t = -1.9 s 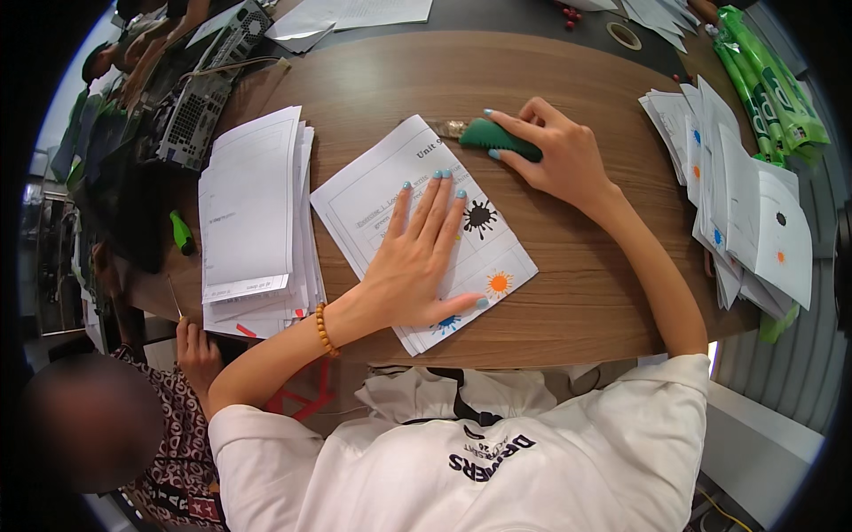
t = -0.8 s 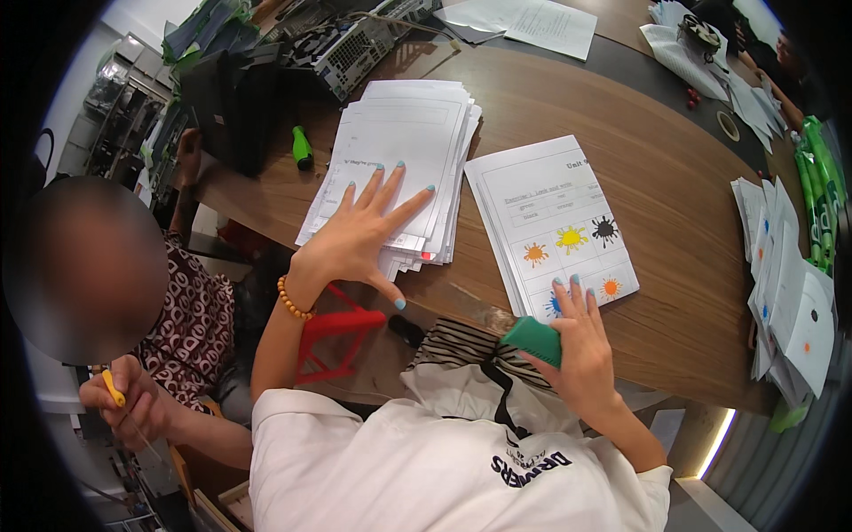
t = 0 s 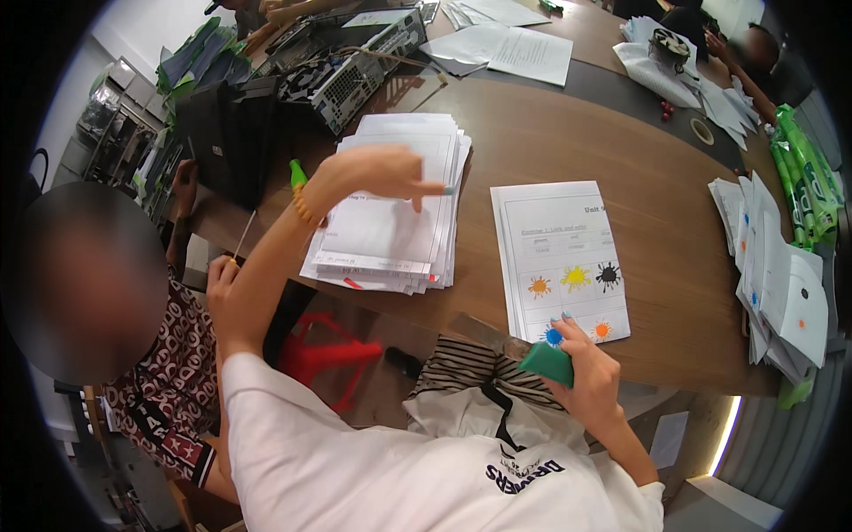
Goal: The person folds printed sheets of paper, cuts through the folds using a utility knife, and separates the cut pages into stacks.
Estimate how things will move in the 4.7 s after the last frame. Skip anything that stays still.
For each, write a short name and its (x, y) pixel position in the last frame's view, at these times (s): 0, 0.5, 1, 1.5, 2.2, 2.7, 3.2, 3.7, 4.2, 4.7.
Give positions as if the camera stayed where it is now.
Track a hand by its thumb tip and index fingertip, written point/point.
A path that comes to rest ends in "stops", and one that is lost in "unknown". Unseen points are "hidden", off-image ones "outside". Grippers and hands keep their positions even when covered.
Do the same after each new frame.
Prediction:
green utility knife: (535, 356) (654, 354) (652, 317) hidden hidden (651, 146) (706, 199) (688, 309) (667, 290) (661, 304)
folded sheets with blue, orange, yellow and black splats: (559, 263) (563, 269) (574, 267) (591, 239) (596, 203) (598, 201) (587, 192) (570, 195) (558, 197) (559, 200)
left hand: (430, 203)/(401, 209) (529, 227)/(544, 179) (542, 227)/(559, 185) (551, 223)/(553, 180) (565, 223)/(562, 178) (599, 197)/(596, 177) (597, 236)/(611, 200) (587, 216)/(605, 178) (611, 215)/(614, 161) (608, 221)/(613, 172)
right hand: (550, 365)/(563, 348) (611, 376)/(637, 354) (628, 348)/(625, 355) (670, 309)/(651, 297) (676, 235)/(676, 224) (654, 183)/(649, 167) (696, 206)/(703, 198) (688, 332)/(702, 310) (668, 315)/(683, 291) (664, 329)/(680, 301)

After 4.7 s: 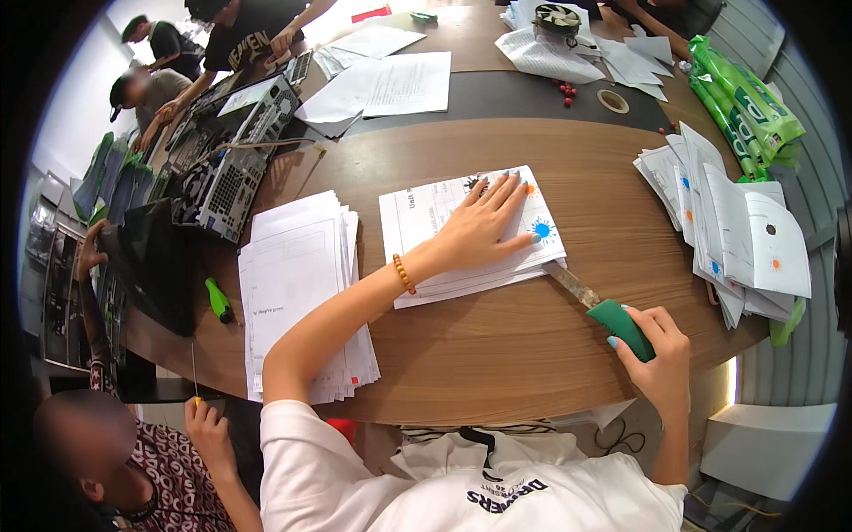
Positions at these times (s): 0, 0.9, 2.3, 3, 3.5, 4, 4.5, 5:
green utility knife: (608, 317) (570, 202) (584, 231) (587, 192) stops
folded sheets with blue, orange, yellow and black splats: (471, 235) (468, 238) hidden (472, 233) (335, 136) (315, 312) (300, 294) (300, 294)
right hand: (619, 339)/(629, 307) (579, 217)/(590, 192) (587, 250)/(597, 225) (552, 239)/(551, 237) (477, 200)/(442, 156) (370, 375)/(337, 347) (709, 236)/(733, 211) (770, 265)/(766, 271)

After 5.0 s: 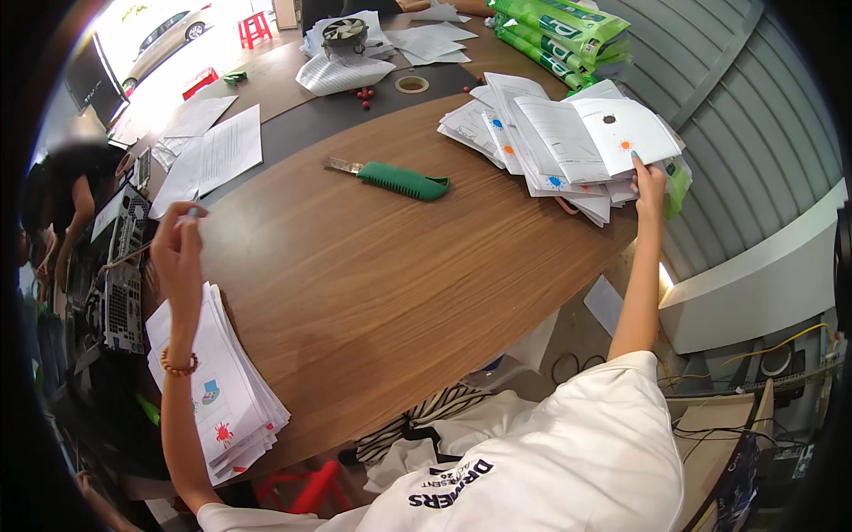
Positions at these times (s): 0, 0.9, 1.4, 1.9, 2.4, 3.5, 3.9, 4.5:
green utility knife: (390, 178) (390, 178) (390, 178) (390, 178) (472, 279) (447, 310) (448, 310) (432, 297)
folded sheets with red, green and yellow splats: (602, 136) (273, 221) (291, 276) (308, 270) (307, 270) (302, 267) (300, 267) (291, 266)
left hand: (189, 218)/(201, 214) (258, 266)/(266, 240) (269, 359)/(278, 333) (345, 289)/(331, 238) (356, 289)/(349, 236) unknown
right hand: (630, 157)/(630, 164) (333, 268)/(332, 254) (353, 324)/(350, 316) (365, 220)/(370, 188) (497, 297)/(490, 263) (474, 328)/(470, 294) (476, 325)/(470, 294) (463, 310)/(452, 280)

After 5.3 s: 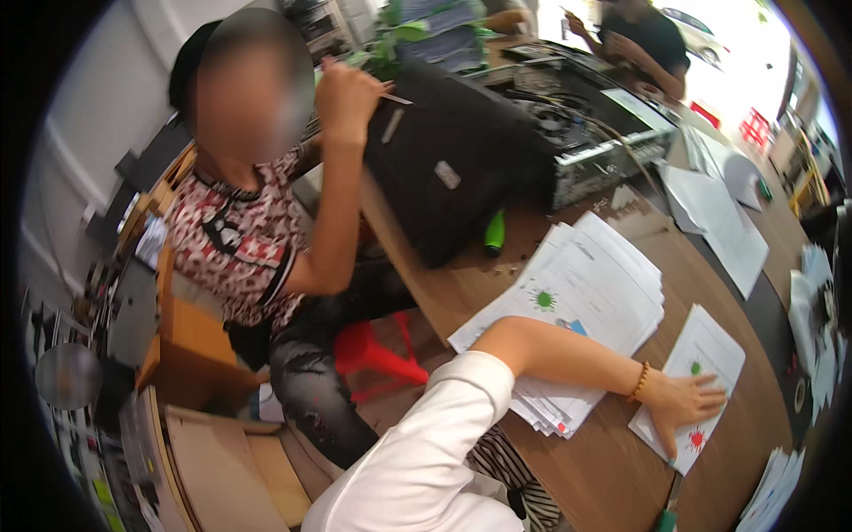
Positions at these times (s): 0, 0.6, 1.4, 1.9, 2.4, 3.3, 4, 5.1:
green utility knife: (667, 516) (659, 520) (666, 520) (685, 499) (723, 444) (753, 498) (692, 528) (698, 502)
left hand: (663, 462)/(718, 408) (655, 457)/(708, 393) (653, 447)/(712, 386) (654, 448)/(711, 384) (655, 444)/(711, 379) (624, 419)/(687, 415) (719, 413)/(708, 368) (711, 409)/(727, 369)
right hand: outside/(678, 524) outside/(665, 530) outside/(671, 531) (665, 514)/(691, 505) (709, 456)/(729, 446) (747, 505)/(743, 500) outside/(703, 528) (678, 522)/(703, 510)

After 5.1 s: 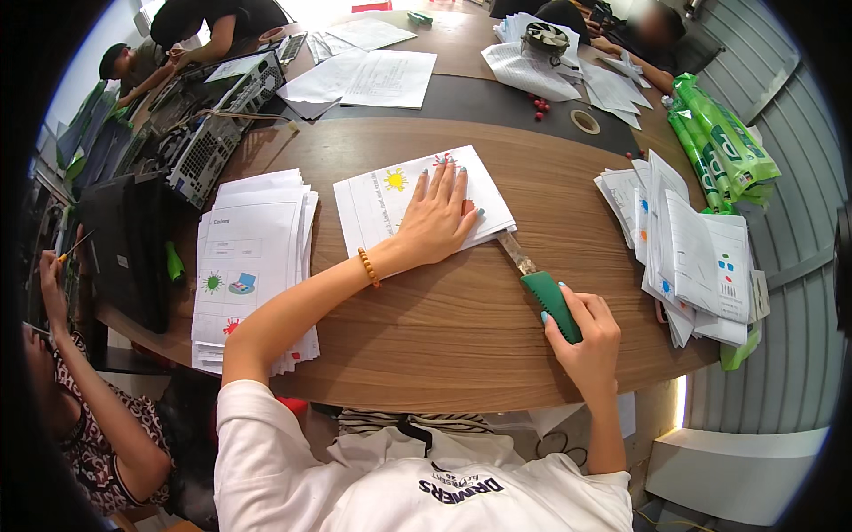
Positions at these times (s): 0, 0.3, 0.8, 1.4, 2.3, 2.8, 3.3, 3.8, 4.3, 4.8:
green utility knife: (541, 289) (554, 298) (541, 268) (544, 238) (551, 194) (559, 274) (560, 262) (537, 211) (503, 147) (503, 152)
left hand: (474, 212)/(458, 171) (469, 210)/(456, 171) (466, 211)/(455, 172) (463, 213)/(449, 174) (462, 210)/(447, 174) stops
right hand: (553, 317)/(565, 286) (564, 326)/(577, 295) (552, 296)/(562, 267) (558, 263)/(562, 234) (560, 218)/(566, 192) (569, 299)/(576, 269) (568, 288)/(575, 258) (544, 231)/(549, 204) (513, 166)/(527, 147) (494, 186)/(495, 178)

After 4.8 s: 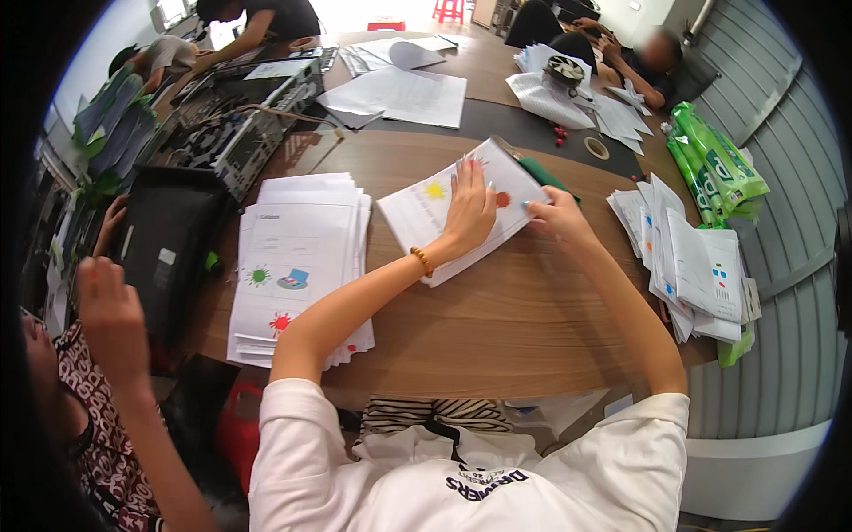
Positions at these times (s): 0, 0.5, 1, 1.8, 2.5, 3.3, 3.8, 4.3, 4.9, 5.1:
green utility knife: (535, 169) (535, 169) (535, 169) (535, 169) (535, 169) (535, 169) (571, 201) (578, 309) (579, 294) (577, 286)
folded sheets with red, green and yellow splats: (462, 209) (288, 269) (298, 259) stops
folded sheets with black line drawings: (698, 266) (698, 266) (698, 266) (546, 195) (473, 229) (470, 220) (467, 227) stops
left hand: (494, 187)/(475, 157) (158, 48)/outside (359, 70)/(379, 48) (406, 92)/(412, 30) (456, 295)/(466, 246) (496, 228)/(492, 184) (495, 236)/(495, 201) unknown
right hand: (527, 201)/(526, 195) (339, 305)/(309, 291) (568, 231)/(581, 191) (623, 227)/(616, 209) (516, 262)/(515, 254) (532, 225)/(530, 233) (575, 229)/(584, 206) (585, 343)/(594, 312) (583, 326)/(595, 298) (582, 317)/(594, 291)

